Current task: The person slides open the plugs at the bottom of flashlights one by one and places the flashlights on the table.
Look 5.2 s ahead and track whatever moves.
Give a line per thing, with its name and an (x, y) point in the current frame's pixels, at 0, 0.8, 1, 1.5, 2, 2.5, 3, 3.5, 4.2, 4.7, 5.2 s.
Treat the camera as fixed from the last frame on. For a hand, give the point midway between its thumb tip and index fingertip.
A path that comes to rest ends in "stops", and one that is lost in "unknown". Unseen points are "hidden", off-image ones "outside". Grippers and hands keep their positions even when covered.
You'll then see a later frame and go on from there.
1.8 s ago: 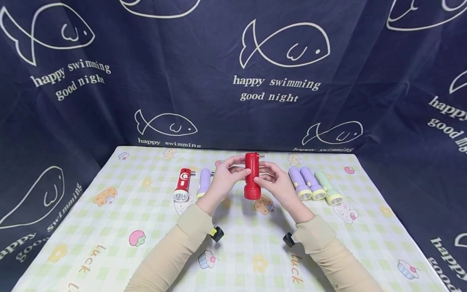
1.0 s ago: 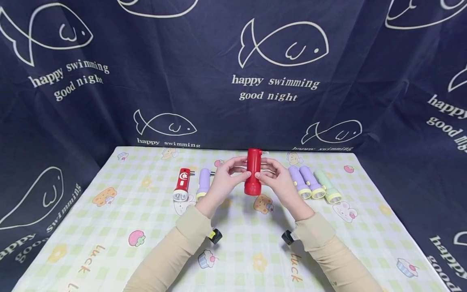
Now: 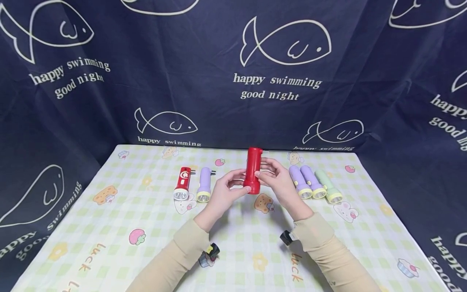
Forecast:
plain red flashlight: (253, 170) (243, 167) (241, 168) (236, 170) (232, 173) (230, 177) (228, 180) stops
left hand: (253, 179) (244, 176) (242, 176) (237, 176) (234, 178) (232, 182) (231, 186) (231, 192) stops
right hand: (262, 166) (253, 172) (251, 175) (245, 176) (242, 178) (240, 183) (238, 186) (236, 188) (234, 189) (235, 189) (240, 190)

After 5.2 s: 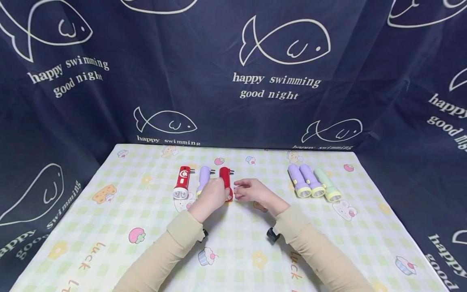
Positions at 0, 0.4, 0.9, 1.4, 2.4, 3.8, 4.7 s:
left hand: (230, 191) (236, 181) (252, 171) (266, 174) (285, 182) (294, 182) (298, 184)
right hand: (239, 189) (248, 182) (266, 171) (287, 168) (301, 172) (302, 174) (301, 177)

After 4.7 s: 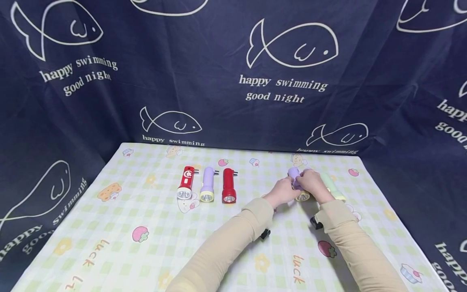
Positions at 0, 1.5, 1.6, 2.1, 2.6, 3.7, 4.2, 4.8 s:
purple flashlight with yellow rim: (297, 182) (291, 176) (289, 176) (285, 177) (282, 178) (279, 181) (275, 181) (270, 182)
left hand: (302, 188) (293, 174) (292, 174) (288, 176) (285, 178) (280, 178) (278, 172) (275, 171)
right hand: (305, 180) (300, 169) (299, 169) (296, 171) (293, 169) (288, 168) (285, 168) (279, 172)

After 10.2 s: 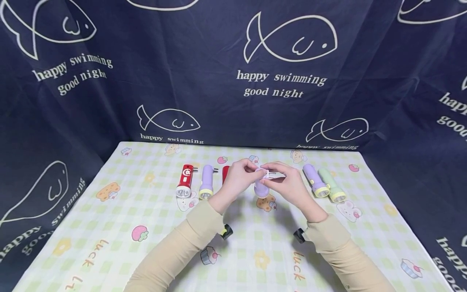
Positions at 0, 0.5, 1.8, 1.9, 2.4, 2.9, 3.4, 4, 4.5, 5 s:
purple flashlight with yellow rim: (262, 181) (262, 183) (266, 181) (266, 181) (266, 181) (265, 178) (264, 173) (262, 169) stops
left hand: (267, 172) (266, 170) (268, 174) (268, 174) (268, 174) (267, 170) (265, 164) (263, 159) (263, 162) (263, 172)
right hand: (266, 174) (268, 173) (276, 163) (276, 164) (275, 163) (276, 164) (273, 167) stops

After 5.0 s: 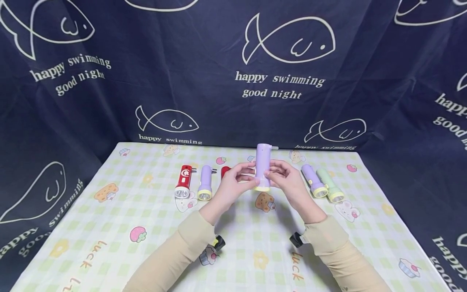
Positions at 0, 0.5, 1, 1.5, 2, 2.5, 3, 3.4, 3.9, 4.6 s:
purple flashlight with yellow rim: (263, 167) (262, 167) (259, 166) (256, 166) (255, 169) (255, 172) (253, 175) (251, 179) (250, 183) (249, 183)
left hand: (262, 173) (262, 176) (260, 174) (258, 173) (258, 175) (257, 177) (256, 181) (256, 185) (255, 190) (254, 193)
right hand: (271, 168) (271, 168) (269, 170) (266, 174) (265, 176) (264, 178) (263, 181) (262, 185) stops

